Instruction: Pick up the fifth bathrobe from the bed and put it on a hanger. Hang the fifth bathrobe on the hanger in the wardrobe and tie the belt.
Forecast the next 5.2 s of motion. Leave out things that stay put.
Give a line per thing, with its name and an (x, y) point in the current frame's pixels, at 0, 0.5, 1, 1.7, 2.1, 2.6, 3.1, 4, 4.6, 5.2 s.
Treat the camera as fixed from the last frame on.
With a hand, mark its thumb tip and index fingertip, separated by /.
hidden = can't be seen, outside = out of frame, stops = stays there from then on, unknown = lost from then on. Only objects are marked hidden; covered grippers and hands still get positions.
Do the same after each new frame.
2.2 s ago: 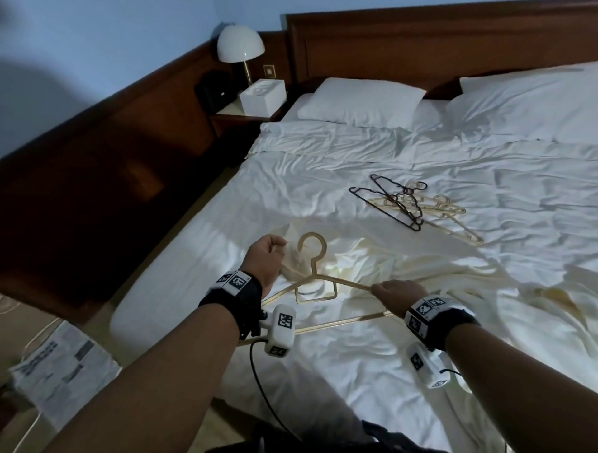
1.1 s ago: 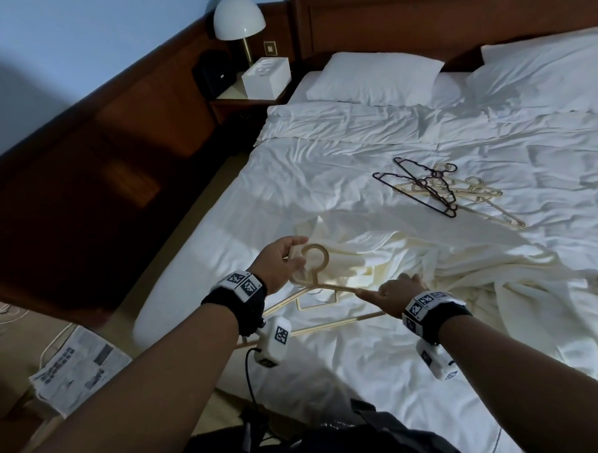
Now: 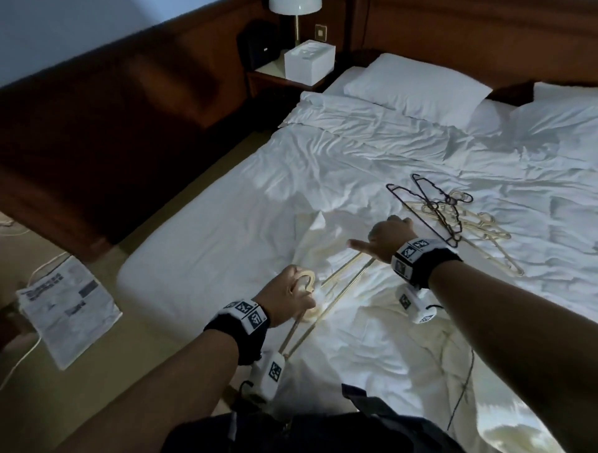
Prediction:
beige plastic hanger: (320, 295) (302, 324) (277, 297) (318, 287) (503, 136) outside outside hidden hidden hidden
white bathrobe with red logo: (374, 322) (371, 347) (363, 306) (391, 294) (505, 219) outside (381, 160) hidden hidden hidden
left hand: (317, 303)/(311, 280) (291, 324)/(291, 299) (274, 295)/(273, 277) (313, 275)/(298, 268) (379, 186)/(382, 162) (578, 125)/(597, 115) (251, 30)/(245, 26) unknown
right hand: (348, 244)/(385, 258) (305, 305)/(300, 293) (394, 249)/(385, 251) (325, 264)/(339, 244) (564, 100)/outside outside outside unknown

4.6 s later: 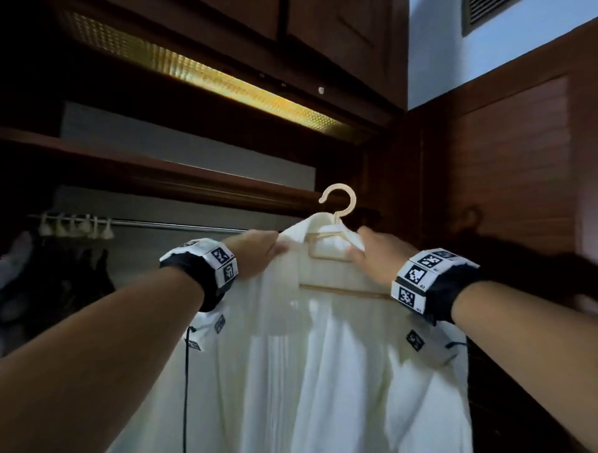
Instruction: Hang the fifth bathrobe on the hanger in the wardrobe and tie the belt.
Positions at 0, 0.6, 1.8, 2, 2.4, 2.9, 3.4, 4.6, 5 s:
beige plastic hanger: (333, 250) (231, 259) (241, 255) (239, 254) (236, 255) (232, 255) (237, 256) (224, 257) (224, 257)
white bathrobe with red logo: (322, 355) (230, 314) (234, 300) (233, 297) (229, 297) (223, 298) (228, 301) (227, 297) (222, 299)
left hand: (286, 244)/(270, 255) (207, 267)/(201, 265) (224, 238)/(211, 226) (228, 238)/(210, 228) (225, 237)/(209, 229) (225, 248)/(213, 238) (235, 250)/(235, 251) (222, 254)/(211, 256) (223, 252)/(212, 259)
right hand: (347, 244)/(360, 248) (247, 252)/(248, 251) (247, 253)/(247, 252) (247, 253)/(244, 254) (243, 255)/(242, 252) (242, 256)/(243, 252) (249, 256)/(247, 251) (243, 270)/(248, 269) (234, 253)/(245, 257)

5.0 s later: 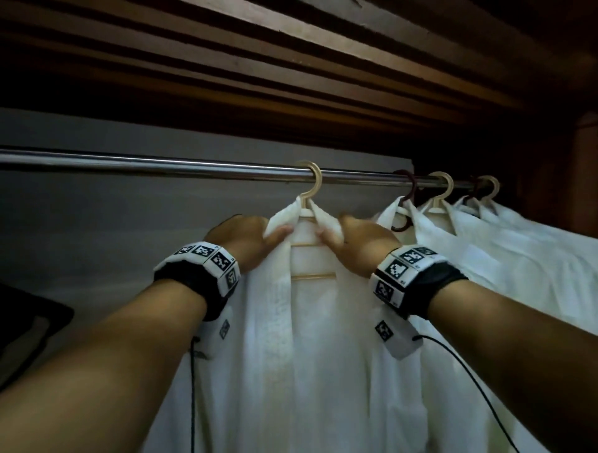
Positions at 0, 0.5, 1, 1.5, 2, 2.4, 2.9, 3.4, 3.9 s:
white bathrobe with red logo: (304, 341) (297, 386) (305, 392) (301, 383) (308, 381) (307, 394) (299, 368) (293, 379) (312, 373)
left hand: (292, 226)/(266, 243) (294, 236)/(267, 233) (290, 231)/(259, 235) (289, 234)/(262, 237) (290, 234)/(263, 236) (291, 232)/(263, 244) (276, 213)/(267, 234) (269, 260)/(236, 230) outside/(262, 418)
right hand: (317, 228)/(339, 234) (316, 248)/(339, 224) (349, 226)/(356, 245) (371, 287)/(368, 233) (377, 280)/(366, 270) (371, 254)/(375, 226) (319, 216)/(330, 234) (308, 265)/(331, 217) outside

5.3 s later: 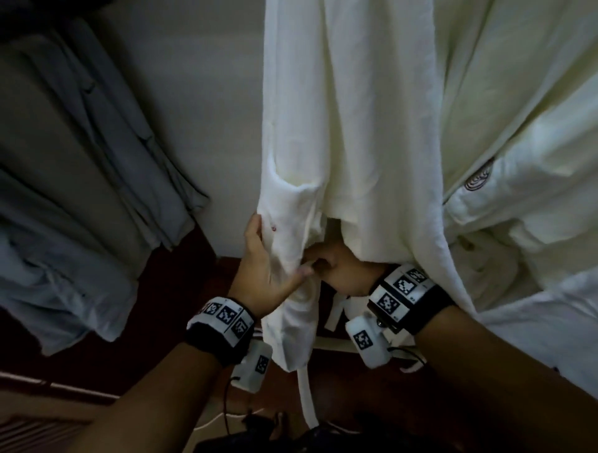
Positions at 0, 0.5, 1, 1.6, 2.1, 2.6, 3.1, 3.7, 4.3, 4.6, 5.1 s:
white bathrobe with red logo: (346, 159) (296, 166) (364, 157) (362, 130) (340, 141) (332, 154) (345, 159) (348, 162) (362, 158) (353, 161) (386, 174)
left hand: (303, 261)/(265, 215) (269, 259)/(266, 252) (342, 199)/(334, 199) (274, 167)/(273, 154) (310, 181)/(310, 153) (310, 193)/(313, 161) (310, 211)/(306, 213) (319, 266)/(333, 245) (235, 233)/(233, 234) (221, 188)/(211, 193) (254, 203)/(239, 204)
right hand: (314, 266)/(303, 259) (299, 263)/(304, 252) (351, 270)/(348, 251) (347, 265)/(327, 241) (312, 239)/(318, 226) (317, 248)/(306, 245) (309, 232)/(339, 234) (324, 246)/(330, 253) (354, 244)/(364, 248) (363, 251)/(378, 263) outside/(596, 378)

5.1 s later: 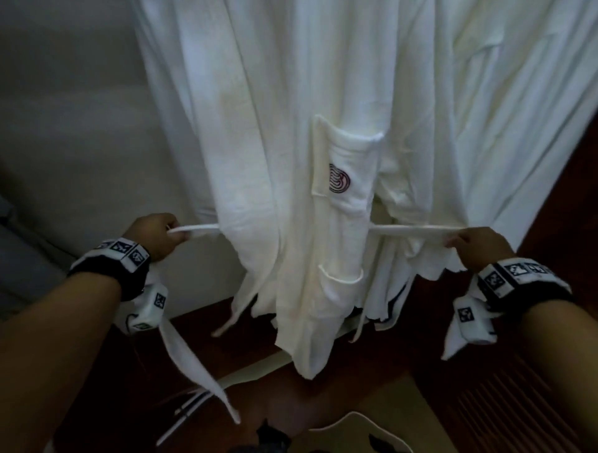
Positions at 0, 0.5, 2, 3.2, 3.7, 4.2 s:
white bathrobe with red logo: (299, 173) (335, 196) (228, 220) (209, 224) (154, 250) (199, 231)
left hand: (191, 234)/(175, 240) (196, 271)/(183, 277) (229, 374)/(214, 391) (195, 365)/(187, 361) (150, 376)/(145, 375) (109, 402)/(103, 398)
right hand: (458, 242)/(449, 248) (584, 273)/(565, 274) outside/(251, 434) (236, 379)/(240, 331) (128, 240)/(107, 186) (217, 337)/(207, 342)

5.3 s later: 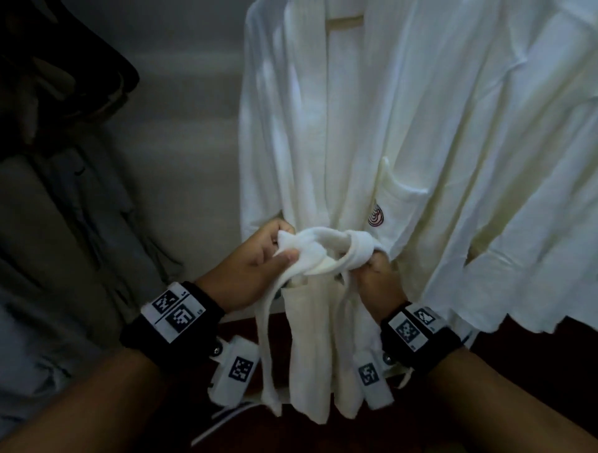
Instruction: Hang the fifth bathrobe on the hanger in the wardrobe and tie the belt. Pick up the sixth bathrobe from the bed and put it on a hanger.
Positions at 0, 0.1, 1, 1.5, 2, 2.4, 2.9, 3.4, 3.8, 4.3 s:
beige plastic hanger: (344, 21) (344, 21) (344, 21) outside outside outside outside hidden hidden hidden
white bathrobe with red logo: (332, 196) (330, 190) (341, 138) (362, 59) (435, 23) (442, 26) (418, 36) (403, 58) hidden hidden
left hand: (297, 248)/(294, 242) (298, 231)/(290, 221) (295, 114)/(294, 118) outside outside outside outside outside unknown
right hand: (340, 255)/(333, 249) (339, 262)/(335, 273) (385, 146)/(399, 158) outside outside outside outside outside unknown

